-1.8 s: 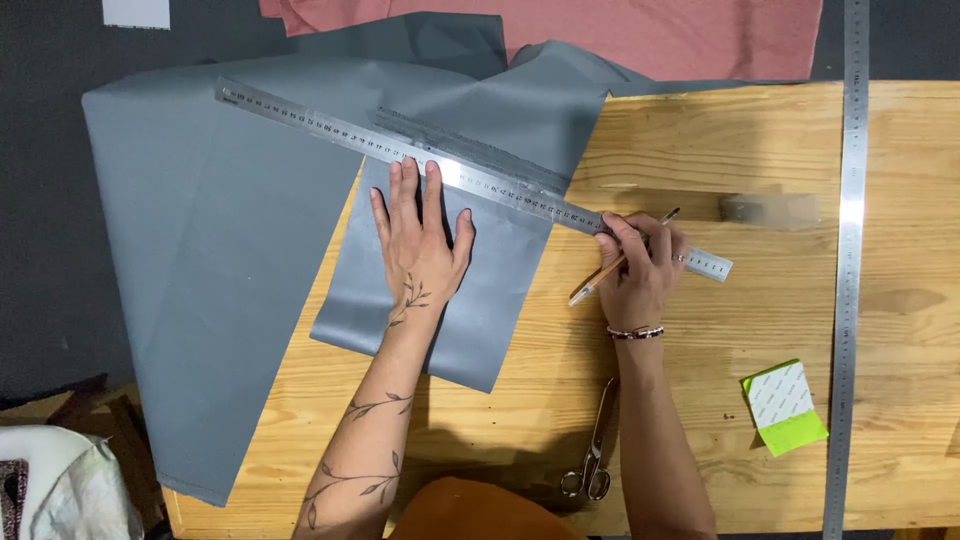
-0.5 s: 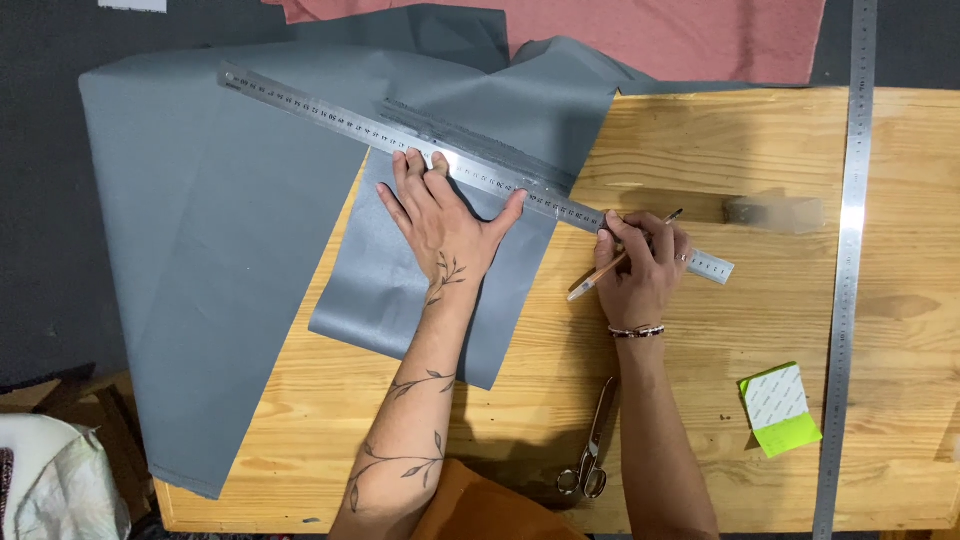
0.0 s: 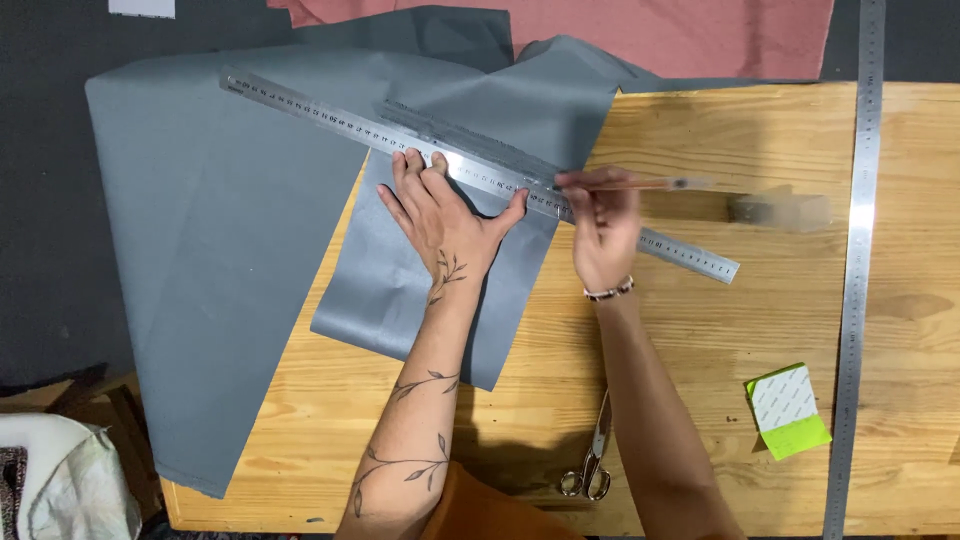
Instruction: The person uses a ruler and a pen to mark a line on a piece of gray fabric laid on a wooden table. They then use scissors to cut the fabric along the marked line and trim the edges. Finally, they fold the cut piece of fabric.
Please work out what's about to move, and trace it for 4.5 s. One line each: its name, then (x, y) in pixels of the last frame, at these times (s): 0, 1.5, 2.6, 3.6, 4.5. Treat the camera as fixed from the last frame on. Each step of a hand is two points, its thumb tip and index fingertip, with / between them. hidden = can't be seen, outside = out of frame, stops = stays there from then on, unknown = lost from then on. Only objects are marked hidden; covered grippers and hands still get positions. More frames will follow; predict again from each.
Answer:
orange pen with clear cap: (633, 183) (605, 185) (622, 180) (598, 159) (418, 84)
left hand: (522, 191)/(440, 158) (524, 192)/(443, 162) (525, 192)/(442, 162) (518, 195)/(438, 160) (484, 186)/(432, 167)
right hand: (576, 182)/(582, 176) (558, 181)/(563, 186) (570, 182)/(571, 185) (548, 166)/(547, 167) (389, 115)/(388, 117)

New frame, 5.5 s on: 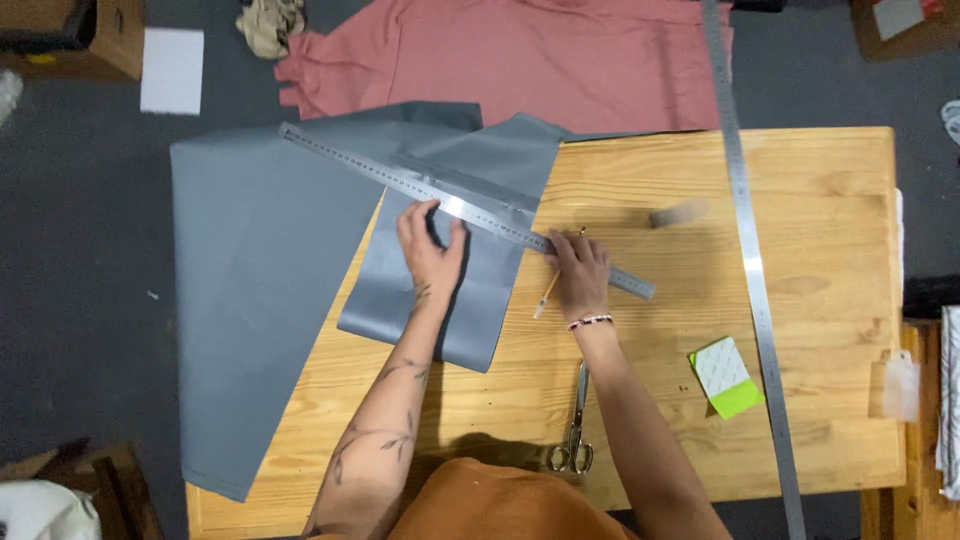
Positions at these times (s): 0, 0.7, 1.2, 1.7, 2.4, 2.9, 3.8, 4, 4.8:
shorter steel ruler: (468, 212) (591, 262) (601, 273) (607, 266) stops
orange pen with clear cap: (558, 276) (607, 408) (609, 396) (654, 364) (659, 377) stops
metal scissors: (576, 424) (576, 424) (576, 424) (576, 424) (576, 417) (598, 342) (589, 234) (595, 236) (586, 236)
left hand: (459, 225)/(437, 201) (404, 434)/(410, 418) (406, 471)/(416, 460) (416, 475)/(427, 466) (426, 456)/(436, 448) (479, 347)/(482, 334) (507, 218)/(455, 181) (511, 222)/(457, 180) (503, 217)/(454, 180)
right hand: (546, 257)/(550, 233) (636, 381)/(635, 372) (635, 388)/(634, 383) (666, 404)/(674, 386) (575, 444)/(575, 440) (610, 372)/(614, 365) (605, 270)/(633, 262) (607, 267)/(638, 258) (597, 264)/(623, 261)

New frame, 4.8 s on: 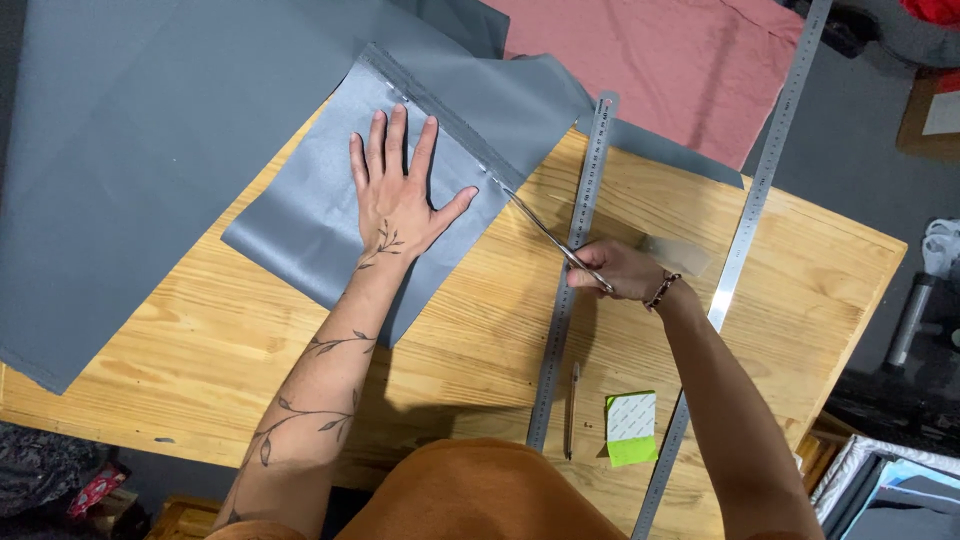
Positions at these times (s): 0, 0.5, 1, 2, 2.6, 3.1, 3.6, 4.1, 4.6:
metal scissors: (561, 246) (560, 241) (561, 240) (555, 232) (550, 229) (549, 226) (545, 225) (539, 220) (522, 209)
left hand: (475, 188)/(432, 118) (477, 189)/(432, 119) (478, 188)/(433, 118) (478, 189)/(432, 117) (476, 189)/(430, 117) (475, 188)/(430, 116) (476, 188)/(430, 116) (449, 167)/(414, 106) (434, 167)/(415, 98)
right hand: (559, 280)/(588, 286) (557, 277)/(589, 280) (557, 275)/(589, 278) (552, 270)/(598, 273) (550, 266)/(590, 271) (553, 263)/(566, 274) (548, 263)/(573, 272) (543, 249)/(568, 266) (522, 254)/(559, 255)

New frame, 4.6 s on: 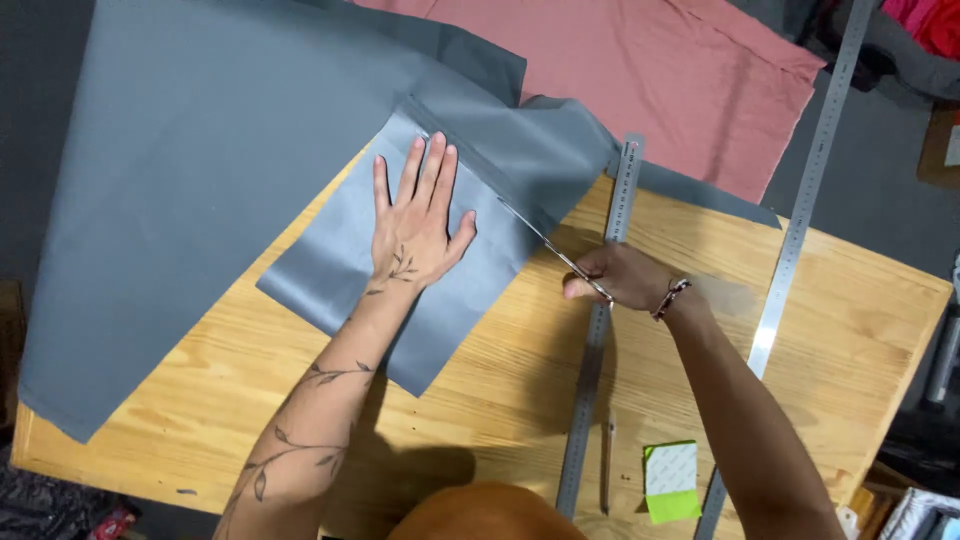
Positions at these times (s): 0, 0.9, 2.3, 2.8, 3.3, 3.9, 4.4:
metal scissors: (557, 252) (542, 240) (517, 220) (512, 216) (502, 206) (495, 202) (491, 197)
left hand: (470, 212)/(454, 146) (470, 216)/(452, 149) (468, 212)/(426, 143) (465, 212)/(422, 143) (459, 209)/(409, 141) stops
right hand: (558, 297)/(595, 298) (538, 285)/(582, 285) (519, 264)/(559, 270) (516, 263)/(555, 267) (503, 247)/(542, 251) (488, 234)/(526, 240) (490, 236)/(527, 239)

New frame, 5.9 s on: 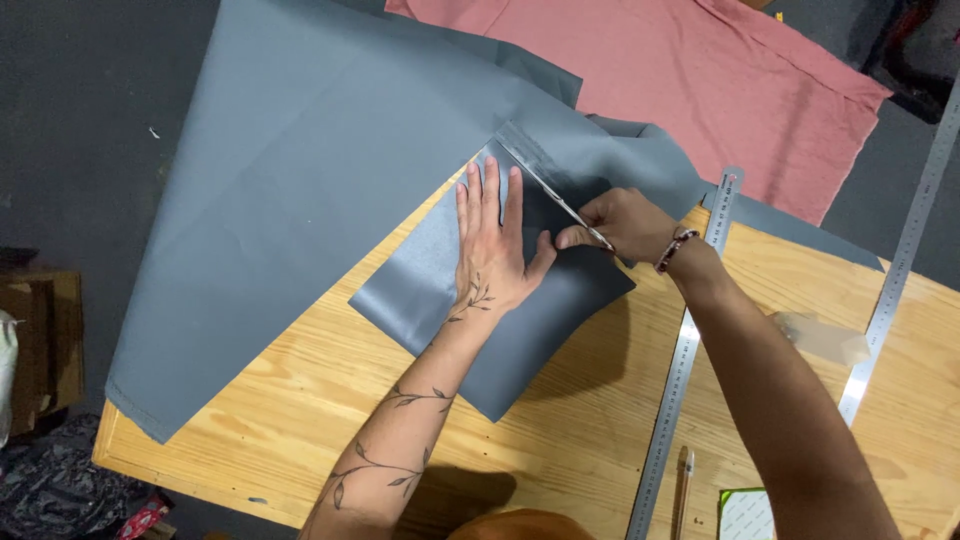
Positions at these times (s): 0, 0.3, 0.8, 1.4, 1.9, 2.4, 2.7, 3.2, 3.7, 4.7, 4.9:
metal scissors: (566, 207) (575, 237) (584, 242) (551, 204) (550, 202) (587, 262) (629, 335) (649, 481) (530, 428) stops
folded gray fabric piece: (492, 280) (488, 289) (476, 288) (481, 290) (481, 290) (478, 311) (485, 359) (490, 383) (468, 408) (475, 401) (475, 401)
left hand: (545, 234)/(516, 170) (542, 250)/(522, 185) (526, 234)/(502, 170) (539, 237)/(507, 168) (541, 237)/(506, 168) (534, 260)/(511, 194) (533, 308)/(503, 230) (503, 327)/(494, 301) (475, 317)/(474, 277) (530, 156)/(523, 164) (531, 159)/(523, 164)
right hand: (554, 240)/(595, 251) (560, 270)/(601, 279) (566, 278)/(619, 289) (573, 240)/(599, 251) (575, 240)/(599, 243) (571, 301)/(618, 321) (591, 351)/(614, 369) (604, 485)/(626, 502) (517, 472)/(534, 470) (539, 179)/(540, 178) (542, 180)/(536, 184)

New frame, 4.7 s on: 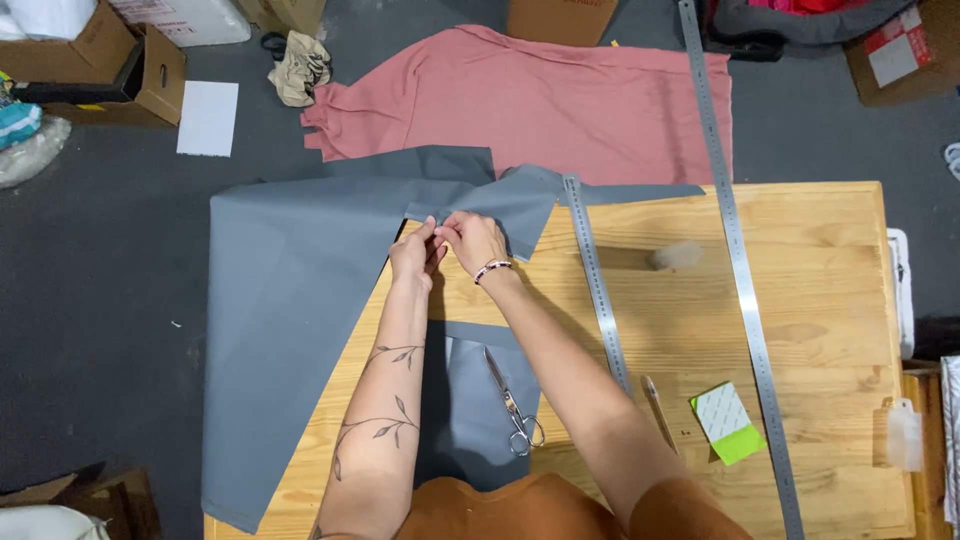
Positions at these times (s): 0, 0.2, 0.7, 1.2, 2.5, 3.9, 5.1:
narrow gray fabric strip: (465, 226) (463, 227) (466, 233) (486, 241) (524, 270) (934, 366) hidden
left hand: (434, 219)/(434, 226) (434, 221)/(433, 226) (451, 220)/(455, 229) (513, 246)/(508, 251) (541, 286)/(538, 293) (719, 445)/(717, 436) (596, 402)/(589, 392)
right hand: (440, 231)/(442, 230) (441, 230)/(440, 235) (523, 232)/(519, 226) (521, 257)/(526, 253) (794, 385)/(793, 384) (958, 364)/outside (887, 364)/(875, 356)

